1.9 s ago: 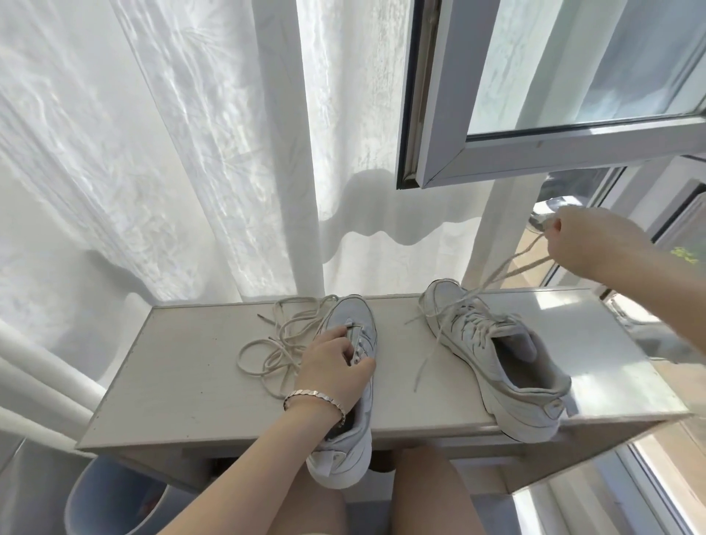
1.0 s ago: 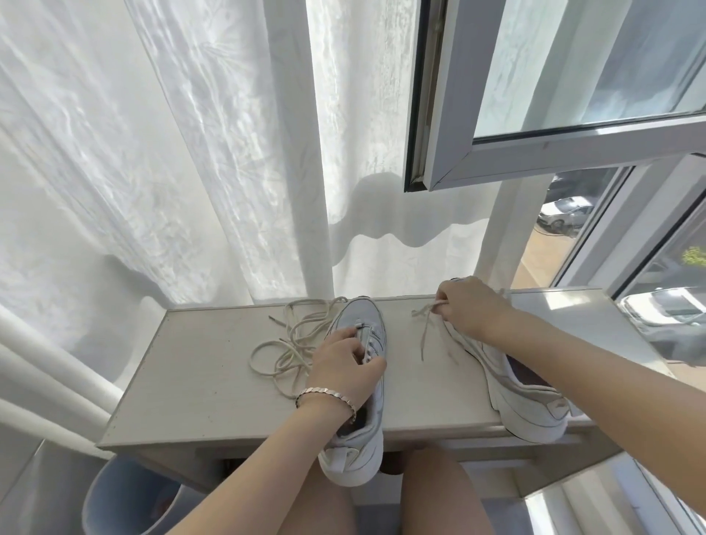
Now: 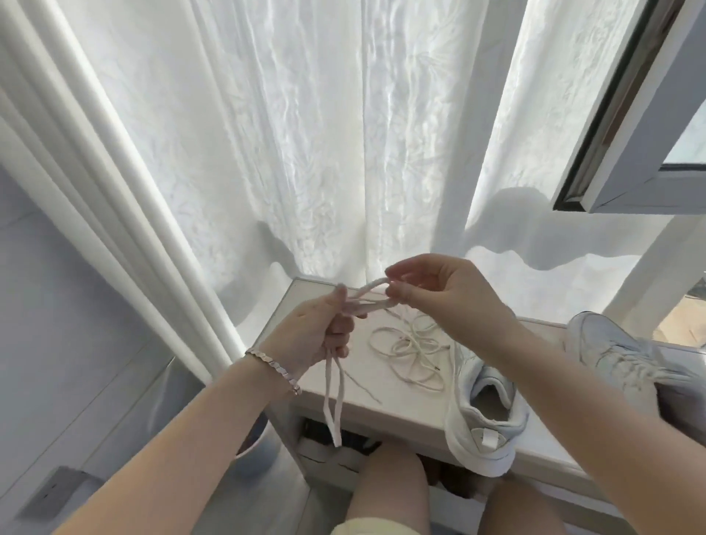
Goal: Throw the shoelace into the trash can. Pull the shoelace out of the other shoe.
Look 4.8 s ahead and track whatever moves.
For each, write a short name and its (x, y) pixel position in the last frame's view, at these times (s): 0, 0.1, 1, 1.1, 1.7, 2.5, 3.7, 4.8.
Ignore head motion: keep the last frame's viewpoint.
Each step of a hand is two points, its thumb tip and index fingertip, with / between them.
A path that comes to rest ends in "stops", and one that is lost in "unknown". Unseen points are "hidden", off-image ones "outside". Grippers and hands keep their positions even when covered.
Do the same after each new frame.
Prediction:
white sneaker: (483, 399) (483, 399) (483, 399) (483, 399) (495, 384) (616, 389) (666, 388) (666, 388)
white sneaker: (638, 373) (638, 373) (638, 373) (638, 373) (638, 373) outside (508, 394) (508, 395)
white shoelace: (344, 320) (282, 337) hidden hidden hidden hidden hidden hidden
white shoelace: (629, 365) (629, 365) (629, 365) (629, 365) (629, 365) outside (491, 344) (501, 344)
left hand: (347, 282)/(364, 317) (273, 304)/(284, 326) (216, 341)/(225, 333) (256, 325)/(268, 319) (469, 362)/(477, 338) (565, 347)/(558, 369) (483, 360)/(493, 346) (515, 357)/(527, 351)
right hand: (382, 282)/(381, 274) (339, 317)/(331, 311) (320, 352)/(311, 359) (337, 346)/(327, 352) (705, 364)/(691, 354) outside (488, 360)/(483, 334) (498, 343)/(498, 346)

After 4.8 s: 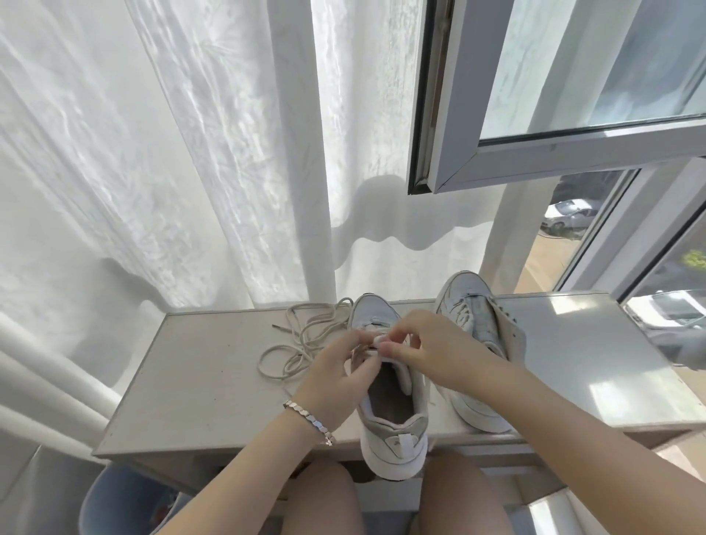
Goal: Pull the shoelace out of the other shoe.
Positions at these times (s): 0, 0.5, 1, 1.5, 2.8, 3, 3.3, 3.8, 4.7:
white sneaker: (388, 392) (393, 387) (389, 383) (390, 383) (385, 389) (385, 390) (379, 394) (382, 384) (366, 401)
white shoelace: (377, 340) (396, 329) (382, 338) (390, 342) (418, 325) (415, 321) (404, 358) (392, 350) (404, 379)
left hand: (385, 353)/(397, 343) (379, 322)/(372, 337) (341, 338)/(327, 302) (366, 361)/(378, 332) (355, 371)/(381, 343) (352, 372)/(379, 340) (367, 374)/(380, 334) (399, 389)/(382, 395) (339, 353)/(349, 344)
right hand: (371, 341)/(376, 342) (409, 318)/(436, 329) (391, 338)/(394, 340) (399, 348)/(405, 359) (448, 295)/(450, 292) (438, 300)/(431, 285) (418, 359)/(408, 354) (410, 351)/(412, 364) (313, 353)/(324, 352)

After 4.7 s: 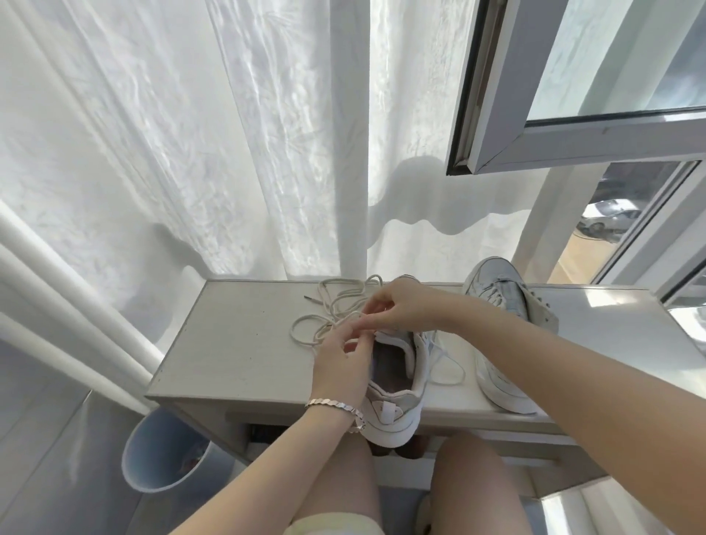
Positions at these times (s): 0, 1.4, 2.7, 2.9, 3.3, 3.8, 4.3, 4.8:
white sneaker: (395, 366) (399, 372) (417, 369) (417, 372) (415, 372) (413, 374) (414, 369) (411, 367)
white shoelace: (432, 351) (394, 319) (415, 312) (415, 323) (424, 334) (396, 324) (437, 329) (421, 332)
left hand: (371, 322)/(381, 314) (372, 333)/(377, 333) (385, 344)/(387, 362) (385, 343)/(386, 358) (385, 343)/(389, 348) (383, 340)/(387, 356) (381, 342)/(382, 353) (396, 326)/(399, 326)
right hand: (347, 319)/(356, 320) (396, 285)/(394, 302) (433, 260)/(423, 260) (410, 283)/(395, 281) (378, 328)/(394, 323) (391, 289)/(394, 304) (444, 328)/(459, 334) (407, 320)/(416, 324)

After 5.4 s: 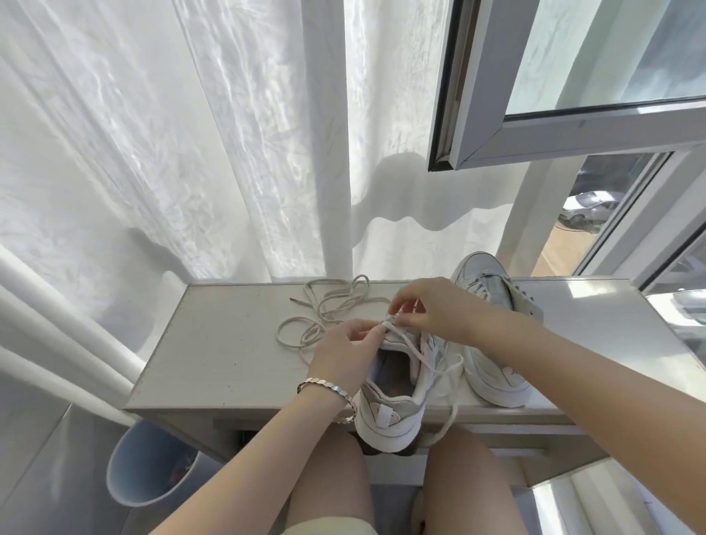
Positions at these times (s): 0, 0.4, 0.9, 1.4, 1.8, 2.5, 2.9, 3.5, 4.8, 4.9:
white shoelace: (413, 342) (405, 336) (414, 333) (410, 315) (400, 326) (397, 327) (418, 315) (430, 339) (383, 309) (378, 305)
left hand: (385, 323)/(393, 327) (379, 323)/(383, 339) (378, 316)/(370, 342) (374, 320)/(367, 338) (372, 320)/(372, 333) (376, 321)/(376, 328) (380, 327)/(367, 355) (416, 332)/(421, 330) (367, 290)/(340, 304) (348, 278)/(322, 299)
right hand: (389, 314)/(385, 315) (397, 299)/(396, 305) (403, 317)/(379, 309) (415, 273)/(411, 277) (380, 307)/(372, 310) (381, 320)/(380, 317) (422, 270)/(416, 283) (408, 358)/(439, 366) (418, 352)/(428, 354) (418, 349)/(428, 352)

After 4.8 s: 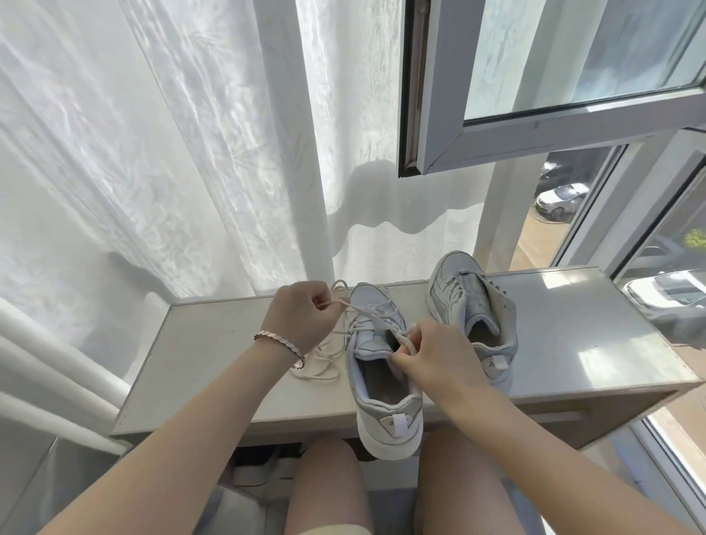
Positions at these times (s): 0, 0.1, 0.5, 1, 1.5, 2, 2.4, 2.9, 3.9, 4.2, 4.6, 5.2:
white shoelace: (362, 313) (358, 310) (369, 321) (390, 324) (367, 316) (371, 318) (376, 314) (361, 314) (351, 326) (379, 318) (366, 322) (388, 316)
left hand: (346, 296)/(319, 312) (327, 286)/(302, 308) (342, 298)/(338, 259) (385, 321)/(384, 322) (316, 302)/(319, 307) (360, 330)/(351, 328) (358, 300)/(356, 299) (343, 313)/(322, 306) (298, 319)/(295, 317) (359, 340)/(346, 328) (371, 337)/(361, 333) (361, 340)/(355, 338)
right hand: (398, 353)/(408, 354) (399, 350)/(408, 352) (398, 348)/(408, 347) (393, 347)/(407, 344) (402, 341)/(409, 344) (397, 341)/(407, 339) (403, 341)/(412, 340) (395, 334)/(405, 334) (411, 345)/(418, 347) (409, 338)/(412, 322) (366, 308)/(369, 314) (403, 293)/(412, 301)

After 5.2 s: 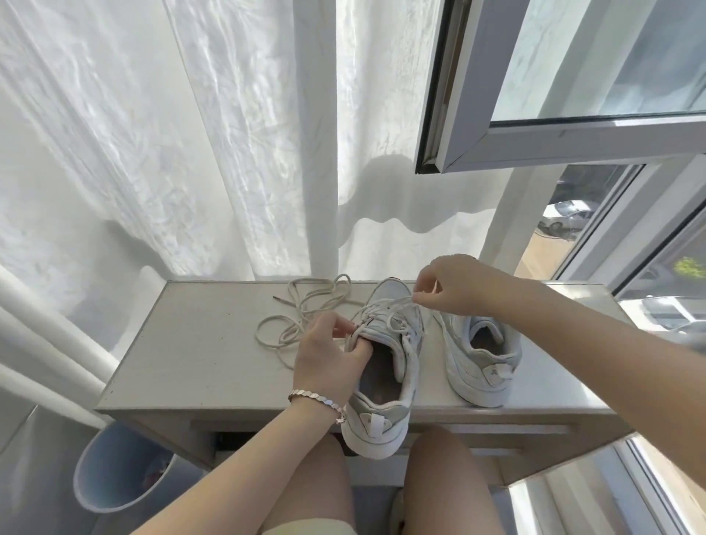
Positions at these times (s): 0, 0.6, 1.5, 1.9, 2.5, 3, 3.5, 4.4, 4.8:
white shoelace: (393, 313) (387, 304) (396, 307) (402, 316) (395, 319) (392, 316) (395, 316) (425, 309) (428, 314)
left hand: (363, 336)/(358, 333) (358, 342)/(355, 344) (358, 340)/(355, 341) (363, 335)/(378, 320) (423, 359)/(398, 349) (414, 354)/(394, 347) (410, 352)/(391, 346) stops
right hand: (410, 292)/(419, 301) (412, 261)/(409, 266) (405, 258)/(397, 271) (417, 305)/(418, 312) (398, 334)/(418, 341) (397, 315)/(399, 319) (405, 318)/(414, 304) (433, 267)/(451, 283) (476, 282)/(487, 286)

